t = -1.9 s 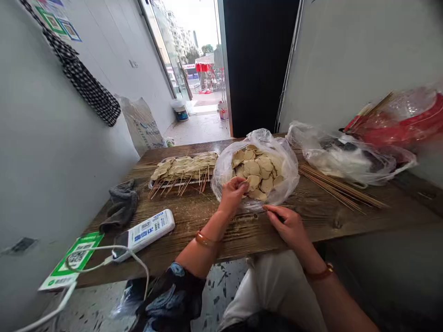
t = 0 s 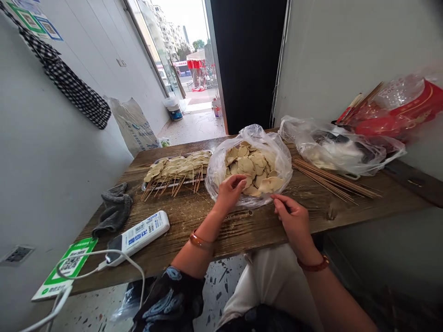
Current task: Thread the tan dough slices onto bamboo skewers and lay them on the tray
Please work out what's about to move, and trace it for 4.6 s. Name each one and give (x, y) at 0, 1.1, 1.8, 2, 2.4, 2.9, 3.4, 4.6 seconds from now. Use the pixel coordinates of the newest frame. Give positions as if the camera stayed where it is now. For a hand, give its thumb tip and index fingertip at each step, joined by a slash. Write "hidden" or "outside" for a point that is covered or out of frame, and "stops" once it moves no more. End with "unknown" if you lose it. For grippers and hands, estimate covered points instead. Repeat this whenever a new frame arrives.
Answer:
bamboo skewer: (271, 196) (271, 195) (262, 206) (258, 207) stops
ragged tan dough slice: (268, 186) (267, 187) (257, 198) (255, 201) stops
tan dough slice: hidden (240, 181) (239, 177) (231, 177) (231, 177) (231, 176) (241, 177) (234, 180)
left hand: (248, 182)/(248, 179) (240, 175)/(238, 177) (240, 179)/(237, 176) (233, 178)/(231, 174) (231, 179)/(229, 176) (231, 180)/(230, 175) (234, 179)/(235, 176) (233, 181)/(233, 178)
right hand: (276, 200)/(270, 196) (274, 202)/(268, 198) (267, 212)/(261, 210) (265, 214)/(258, 211) (265, 215)/(258, 213) (263, 215)/(256, 212) (262, 211)/(253, 209) (263, 215)/(256, 211)

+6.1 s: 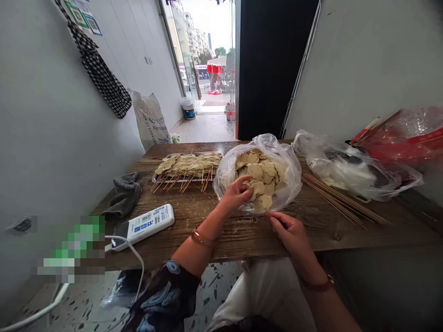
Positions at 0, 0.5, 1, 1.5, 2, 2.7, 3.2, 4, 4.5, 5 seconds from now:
bamboo skewer: (267, 211) (267, 210) (265, 211) (266, 211) (266, 211) (264, 212) (265, 212) (283, 205) (280, 206) (279, 205)
ragged tan dough slice: (263, 203) (263, 203) (258, 200) (257, 201) (258, 202) (255, 205) (257, 208) (278, 199) (275, 200) (274, 200)
tan dough slice: (256, 188) (257, 188) (252, 186) (253, 187) (255, 189) (253, 193) (257, 196) (280, 189) (275, 191) (275, 190)
left hand: (256, 191)/(254, 179) (259, 193)/(259, 190) (254, 188)/(253, 184) (257, 191)/(255, 188) (260, 193)/(257, 190) (260, 194)/(259, 191) (264, 196)/(263, 194) (247, 182)/(247, 182) (249, 192)/(248, 186) (245, 189)/(247, 188)
right hand: (271, 218)/(265, 214) (271, 218)/(265, 215) (270, 218)/(264, 216) (271, 218)/(265, 216) (270, 218)/(264, 216) (269, 219)/(262, 217) (270, 217)/(263, 217) (284, 212)/(280, 208) (282, 211)/(277, 207) (282, 211)/(275, 208)

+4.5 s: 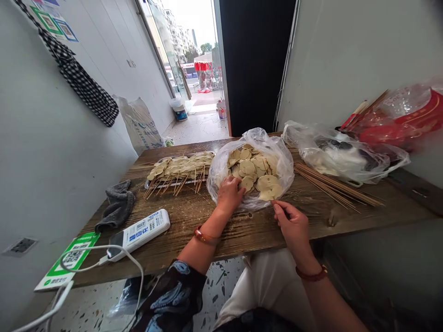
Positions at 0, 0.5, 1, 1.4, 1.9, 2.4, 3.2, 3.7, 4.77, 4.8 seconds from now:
bamboo skewer: (273, 200) (272, 199) (273, 202) (268, 205) (263, 214) stops
ragged tan dough slice: (269, 195) (267, 194) (269, 195) (263, 200) (256, 208) stops
tan dough slice: (268, 185) (267, 185) (267, 187) (259, 189) (250, 199) stops
tan dough slice: hidden hidden (249, 185) (235, 183) (231, 179) stops
left hand: (243, 189)/(242, 183) (239, 186)/(241, 186) (242, 189)/(244, 189) (231, 181)/(230, 182) (229, 179)/(229, 177) (230, 180)/(228, 175) (232, 182)/(231, 176) stops
right hand: (276, 205)/(271, 202) (275, 205)/(269, 202) (274, 207)/(271, 203) (269, 211)/(266, 207) (264, 218)/(259, 217) stops

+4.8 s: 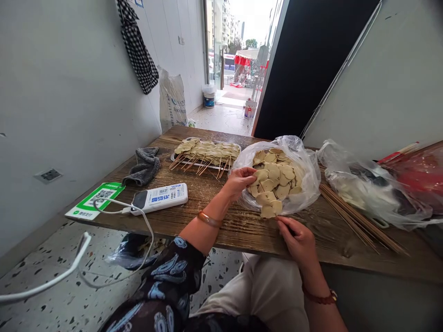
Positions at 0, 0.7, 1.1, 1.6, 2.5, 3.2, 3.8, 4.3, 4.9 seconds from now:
tan dough slice: (267, 199) (266, 199) (267, 198) (270, 197) (268, 197) (266, 199) (274, 197) (275, 196) (279, 200)
tan dough slice: (260, 174) (262, 176) (266, 181) (270, 181) (263, 182) (264, 186) (269, 184) (269, 183) (274, 188)
left hand: (259, 179)/(258, 173) (259, 179)/(260, 176) (264, 186)/(265, 174) (269, 183)/(268, 182) (268, 185)/(263, 183) (269, 191)/(264, 188) (274, 187)/(274, 187) (275, 190)/(274, 188) (281, 195)/(277, 195)

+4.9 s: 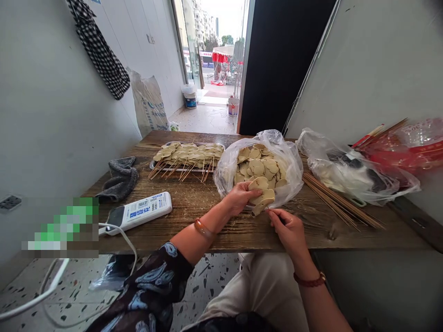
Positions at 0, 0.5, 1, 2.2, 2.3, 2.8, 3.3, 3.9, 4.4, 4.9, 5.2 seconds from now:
bamboo skewer: (267, 209) (271, 209) (274, 226) (209, 168) (209, 164) (221, 156) (263, 204) (264, 207) (282, 203) stops
ragged tan dough slice: (260, 207) (266, 206) (257, 199) (267, 205) (262, 202) (242, 194) stops
tan dough slice: (264, 196) (266, 195) (260, 189) (227, 167) (227, 167) (236, 174) (259, 193) (261, 199) (282, 194) stops
tan dough slice: (258, 185) (259, 185) (251, 180) (219, 163) (219, 162) (232, 168) (252, 184) (259, 188) (280, 185) stops
left hand: (265, 192)/(263, 192) (264, 191)/(265, 190) (258, 186)/(256, 185) (226, 163)/(224, 160) (225, 162)/(223, 160) (240, 171)/(240, 168) (254, 180)/(257, 182) (262, 189)/(261, 189) (241, 169)/(241, 170) (250, 183)/(248, 184) (249, 182)/(246, 181)
right hand: (270, 212)/(265, 213) (271, 211)/(266, 212) (271, 204)/(265, 197) (273, 201)/(272, 200) (266, 198)/(268, 196) (279, 189)/(275, 187) (266, 209)/(261, 206) (266, 213)/(261, 213) (283, 208)/(276, 204) stops

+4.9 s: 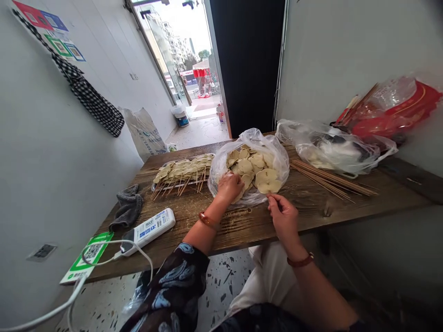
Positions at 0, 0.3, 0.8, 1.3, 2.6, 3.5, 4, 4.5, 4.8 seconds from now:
bamboo skewer: (270, 194) (269, 193) (269, 193) (269, 194) (266, 195) (265, 198) (264, 198) (264, 199) (258, 206)
tan dough slice: (269, 185) (268, 186) (268, 186) (268, 187) (265, 188) (263, 191) (262, 191) (262, 192) (254, 200)
tan dough slice: (266, 178) (266, 178) (266, 178) (265, 180) (261, 180) (259, 183) (259, 183) (258, 184) (248, 192)
tan dough slice: hidden hidden hidden (244, 177) (239, 178) (241, 182) (240, 183) (234, 184) (227, 178)
left hand: (243, 183)/(241, 184) (241, 183)/(239, 183) (241, 178)/(241, 178) (237, 175)/(240, 176) (234, 174)/(235, 178) (235, 189)/(238, 188) (232, 190)/(237, 192) (229, 182)/(233, 182) (222, 175)/(223, 177)
right hand: (271, 198)/(266, 197) (271, 199)/(266, 198) (270, 199)/(265, 199) (270, 200)/(266, 198) (267, 201)/(264, 200) (266, 203)/(263, 200) (266, 203)/(263, 201) (265, 204)/(263, 202) (259, 210)/(257, 210)

